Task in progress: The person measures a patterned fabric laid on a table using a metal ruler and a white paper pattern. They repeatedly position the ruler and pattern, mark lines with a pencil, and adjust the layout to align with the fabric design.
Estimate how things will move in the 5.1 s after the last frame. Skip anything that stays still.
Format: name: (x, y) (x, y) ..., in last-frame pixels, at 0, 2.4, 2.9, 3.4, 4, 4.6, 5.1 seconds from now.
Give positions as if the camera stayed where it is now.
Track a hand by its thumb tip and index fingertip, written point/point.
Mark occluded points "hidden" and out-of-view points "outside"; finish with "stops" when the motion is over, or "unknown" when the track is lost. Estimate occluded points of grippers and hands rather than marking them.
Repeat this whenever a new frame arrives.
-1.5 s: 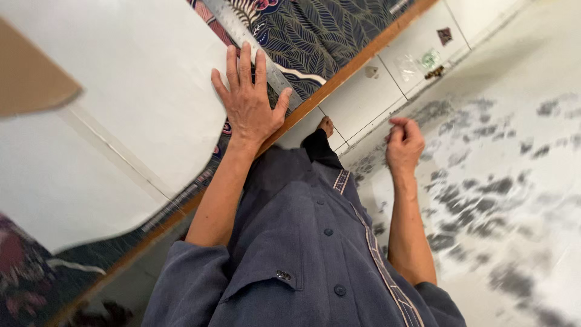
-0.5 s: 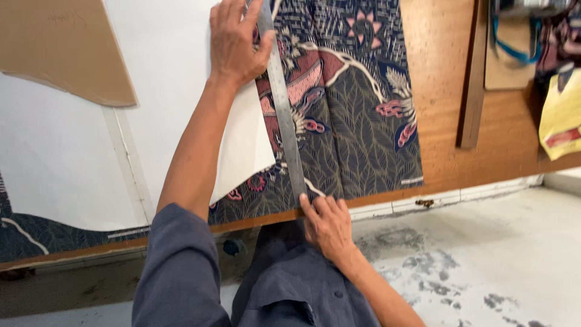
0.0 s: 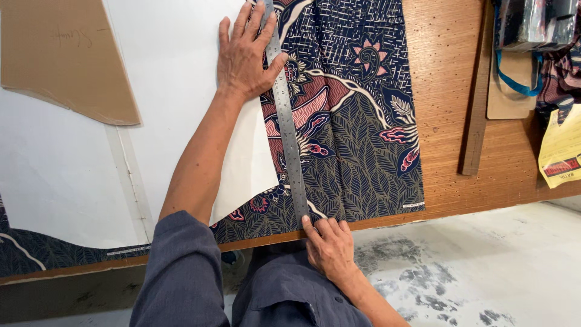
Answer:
long metal ruler: (283, 104) (279, 44) (307, 98) (339, 159) (343, 6) outside outside
small white marking chalk: hidden (303, 30) (315, 142) (326, 241) (350, 188) hidden hidden
left hand: (286, 57)/(272, 16) (297, 70)/(283, 34) unknown
right hand: (310, 239)/(303, 216) (309, 27)/(312, 24) (332, 101)/(334, 103) (329, 243)/(323, 229) (366, 192)/(356, 187) (337, 88)/(336, 93) (333, 80)/(337, 85)

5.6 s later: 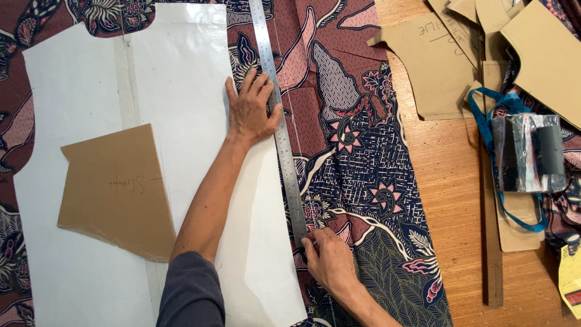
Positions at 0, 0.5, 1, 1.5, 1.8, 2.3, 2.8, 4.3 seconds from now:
long metal ruler: (277, 114) (281, 120) (239, 140) (263, 188) hidden hidden hidden hidden
left hand: (278, 109)/(271, 85) (282, 108)/(273, 82) (235, 181)/(227, 162) outside outside outside outside outside
right hand: (305, 242)/(311, 243) (312, 240)/(319, 242) (293, 233)/(299, 232) (233, 295)/(231, 290) outside outside outside outside

